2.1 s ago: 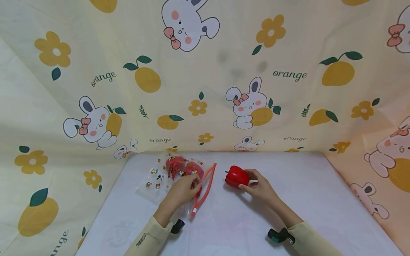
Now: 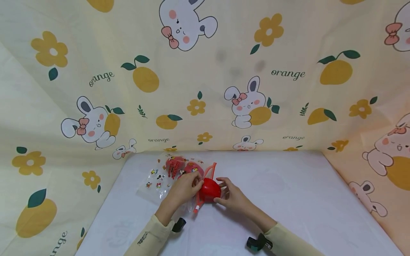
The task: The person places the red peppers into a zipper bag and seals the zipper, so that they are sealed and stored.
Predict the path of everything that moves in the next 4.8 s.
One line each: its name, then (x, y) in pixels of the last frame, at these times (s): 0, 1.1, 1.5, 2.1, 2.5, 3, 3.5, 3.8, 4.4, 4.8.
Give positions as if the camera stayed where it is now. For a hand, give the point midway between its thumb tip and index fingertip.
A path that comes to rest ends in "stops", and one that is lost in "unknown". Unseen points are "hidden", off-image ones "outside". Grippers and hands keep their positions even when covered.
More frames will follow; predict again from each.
red bell pepper: (209, 190) (204, 189) (202, 188) (200, 190) hidden hidden hidden (191, 189) stops
left hand: (207, 183) (206, 182) (207, 182) (207, 183) (207, 183) (206, 185) (201, 191) (198, 197) (195, 207) (195, 210)
right hand: (219, 190) (213, 190) (209, 189) (206, 188) (204, 187) (207, 191) (209, 199) (208, 204) (205, 210) (203, 213)

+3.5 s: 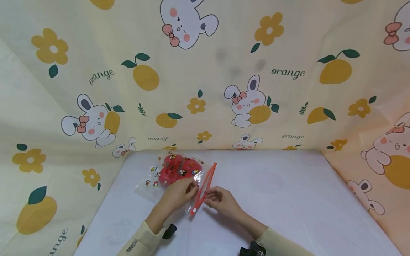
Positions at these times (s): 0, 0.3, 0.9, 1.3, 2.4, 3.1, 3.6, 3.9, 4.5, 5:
left hand: (201, 189) (197, 195) (195, 205) (195, 208) (196, 208) (197, 208) (197, 205) stops
right hand: (209, 197) (208, 202) (205, 209) (202, 211) (198, 209) (199, 204) (199, 203) (199, 203) (201, 199) (201, 199)

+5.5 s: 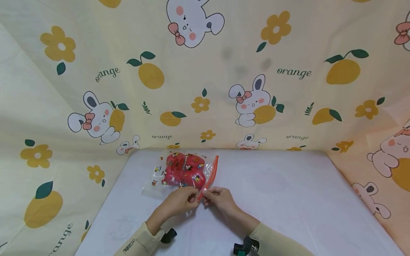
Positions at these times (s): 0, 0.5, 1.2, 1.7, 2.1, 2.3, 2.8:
right hand: (207, 193) (210, 188) (214, 180) (216, 175) (219, 172) (221, 170) (228, 165)

